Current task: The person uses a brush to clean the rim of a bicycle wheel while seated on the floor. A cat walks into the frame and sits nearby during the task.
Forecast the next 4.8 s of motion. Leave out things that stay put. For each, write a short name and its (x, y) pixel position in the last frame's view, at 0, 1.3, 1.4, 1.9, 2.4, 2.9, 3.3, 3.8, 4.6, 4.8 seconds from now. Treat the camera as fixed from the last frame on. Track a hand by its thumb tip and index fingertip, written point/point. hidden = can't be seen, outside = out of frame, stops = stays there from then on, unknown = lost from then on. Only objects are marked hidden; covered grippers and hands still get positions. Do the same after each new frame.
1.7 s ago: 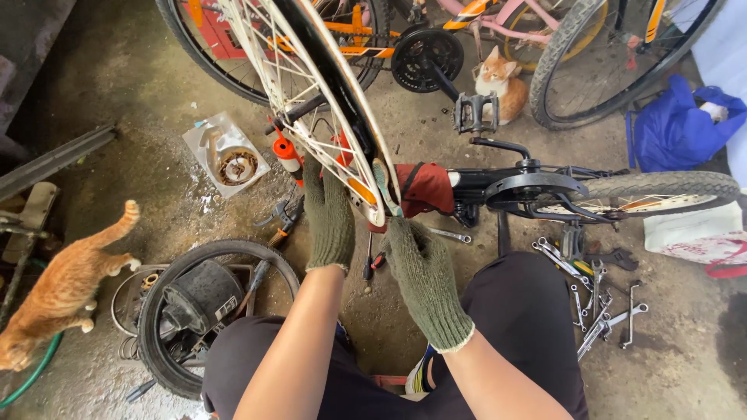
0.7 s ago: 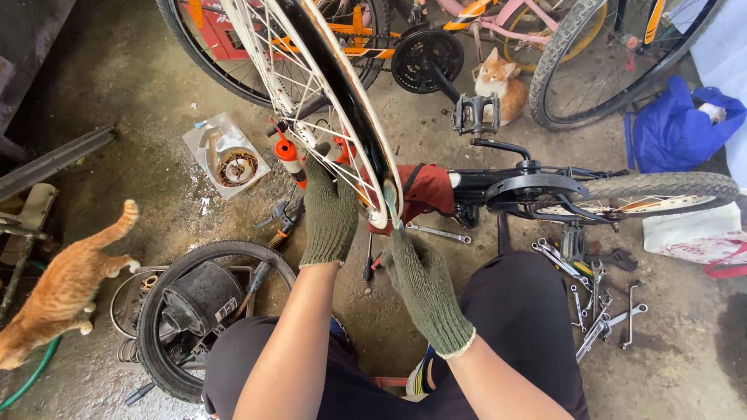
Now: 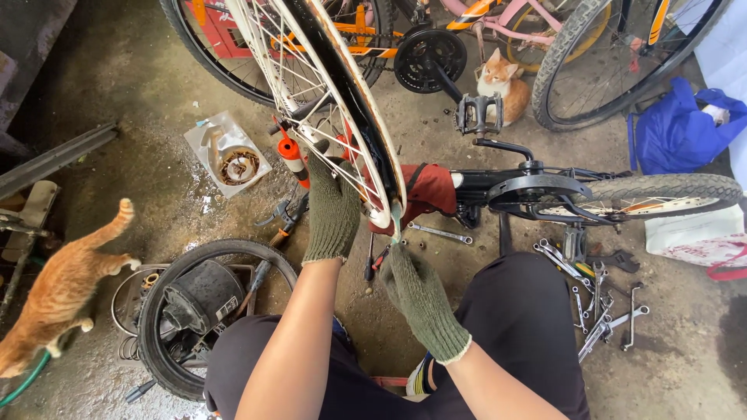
teal and white toothbrush: (397, 225) (397, 225) (392, 211) (396, 221) (393, 202) (394, 187) (399, 223) (392, 208) (401, 223) (400, 222)
left hand: (355, 156)/(341, 144) (336, 156)/(338, 154) (339, 156)/(336, 153) (344, 163)/(315, 134) (363, 174)/(334, 162) (369, 173)/(361, 161) (358, 180)/(358, 170) (354, 177)/(356, 168) stops
right hand: (397, 248)/(388, 261) (398, 254)/(387, 271) (396, 242)/(387, 257) (396, 249)/(386, 269) (393, 237)/(380, 249) (398, 223)/(390, 243) (398, 253)/(387, 271) (393, 238)/(383, 257) (404, 247)/(396, 269) (405, 245)/(397, 273)

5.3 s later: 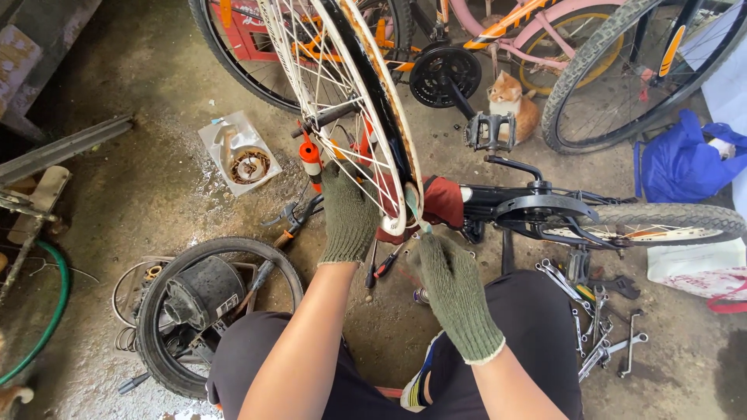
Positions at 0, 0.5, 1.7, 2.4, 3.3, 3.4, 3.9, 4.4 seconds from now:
teal and white toothbrush: (418, 215) (419, 229) (410, 225) (419, 205) (407, 208) (411, 215) (408, 202) (412, 220)
left hand: (368, 181)/(364, 174) (368, 182)/(361, 175) (369, 176)/(361, 168) (364, 185)/(335, 154) (381, 179)/(374, 161) (375, 180)/(370, 160) (375, 183)/(374, 165) (371, 175)/(367, 154)
right hand: (424, 243)/(413, 264) (420, 264)/(408, 272) (410, 251)/(402, 274) (439, 241)/(434, 220) (409, 249)/(401, 242) (411, 255)/(404, 254) (411, 248)/(399, 250) (404, 262)/(401, 260)

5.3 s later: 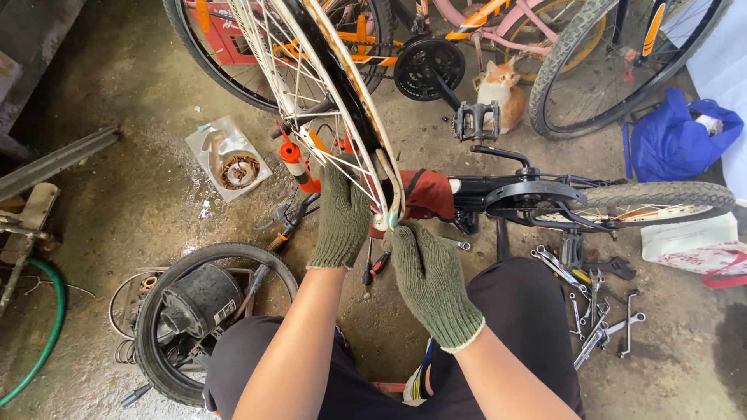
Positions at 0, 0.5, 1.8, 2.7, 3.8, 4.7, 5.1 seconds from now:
teal and white toothbrush: (396, 192) (398, 209) (399, 202) (403, 225) (411, 220) (415, 217) (410, 204)
left hand: (353, 172)/(352, 155) (358, 178)/(351, 160) (344, 184)/(350, 160) (346, 176)/(353, 173) (353, 173)/(352, 168) (360, 163)/(344, 156) (360, 165)/(338, 155)
right hand: (392, 240)/(386, 243) (399, 246)/(390, 250) (399, 245)/(395, 241) (402, 264)/(397, 265) (408, 260)/(398, 268) (411, 259)/(400, 272) (409, 255)/(401, 254)

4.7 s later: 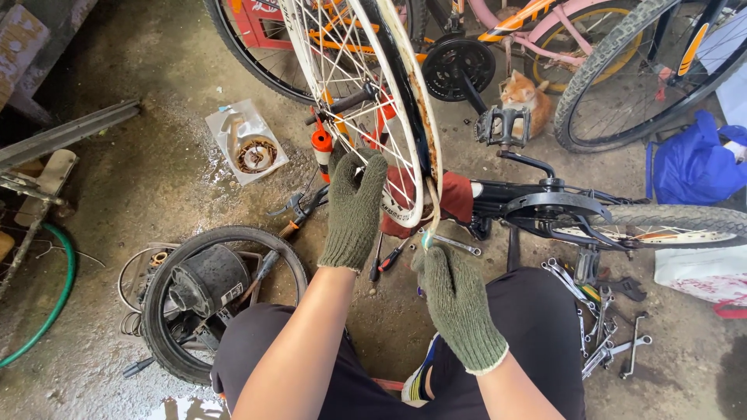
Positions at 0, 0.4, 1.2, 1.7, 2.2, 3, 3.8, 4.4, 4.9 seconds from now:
teal and white toothbrush: (435, 213) (432, 201) (427, 216) (425, 193) (430, 225) (428, 225) (423, 221) (422, 203) (427, 228)
left hand: (385, 154)/(367, 146) (384, 156)/(361, 144) (392, 183)/(377, 158) (390, 177)/(377, 155) (389, 179)/(377, 161) (388, 179)/(375, 157) (388, 176)/(377, 163) (388, 177)/(378, 162) (391, 176)/(378, 157)
right hand: (429, 256)/(415, 268) (426, 251)/(417, 250) (421, 259)/(414, 271) (423, 245)/(416, 238) (428, 265)/(414, 277) (423, 267)/(410, 279) (417, 264)/(404, 277) (417, 247)/(401, 260) (422, 268)/(412, 272)

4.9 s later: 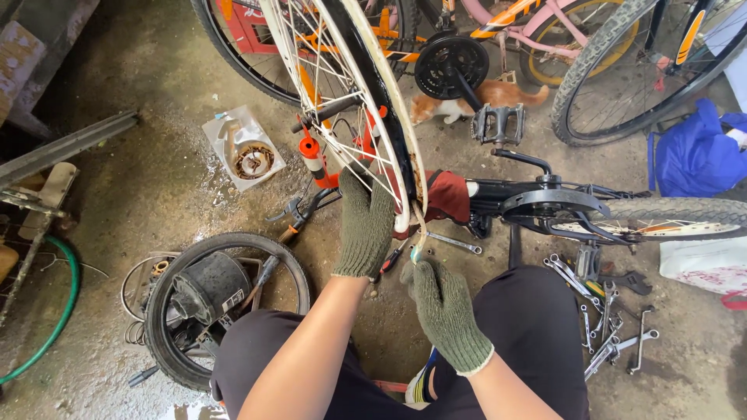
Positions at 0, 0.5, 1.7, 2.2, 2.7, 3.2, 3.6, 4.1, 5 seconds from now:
teal and white toothbrush: (421, 231) (414, 189) (423, 226) (415, 181) (421, 217) (422, 211) (420, 216) (423, 213) (422, 210)
left hand: (383, 180)/(370, 161) (378, 180)/(367, 168) (379, 168)/(353, 147) (375, 169)/(339, 146) (373, 178)/(343, 150) (383, 177)/(339, 151) (382, 195)/(382, 163) (400, 191)/(388, 170) (384, 172)/(382, 161)
right hand: (418, 271)/(408, 276) (408, 244)/(397, 249) (422, 266)/(412, 274) (416, 231)/(409, 232) (417, 261)/(413, 257) (418, 256)/(415, 251) (415, 256)/(412, 247) (412, 256)/(413, 244) (423, 246)/(427, 239)

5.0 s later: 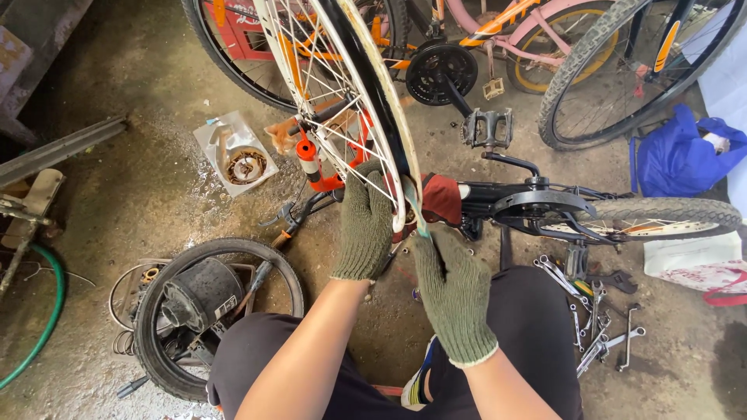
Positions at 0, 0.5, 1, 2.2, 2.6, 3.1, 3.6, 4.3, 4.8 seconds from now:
teal and white toothbrush: (416, 208) (417, 231) (416, 195) (417, 231) (415, 227) (414, 221) (409, 222) (409, 204) (410, 230)
left hand: (378, 172)/(375, 161) (377, 181)/(381, 172) (373, 184)/(372, 170) (374, 180)/(355, 160) (375, 189)/(361, 185) (390, 191)/(360, 165) (376, 181)/(360, 164) (374, 180)/(361, 163) (373, 177)/(358, 154)
right hand: (417, 244)/(421, 236) (415, 254)/(416, 256) (422, 228)/(421, 234) (423, 256)/(422, 258) (416, 252)/(414, 255) (419, 251)/(418, 237) (418, 263)/(419, 239) (417, 236)/(413, 232) (417, 254)/(406, 255)

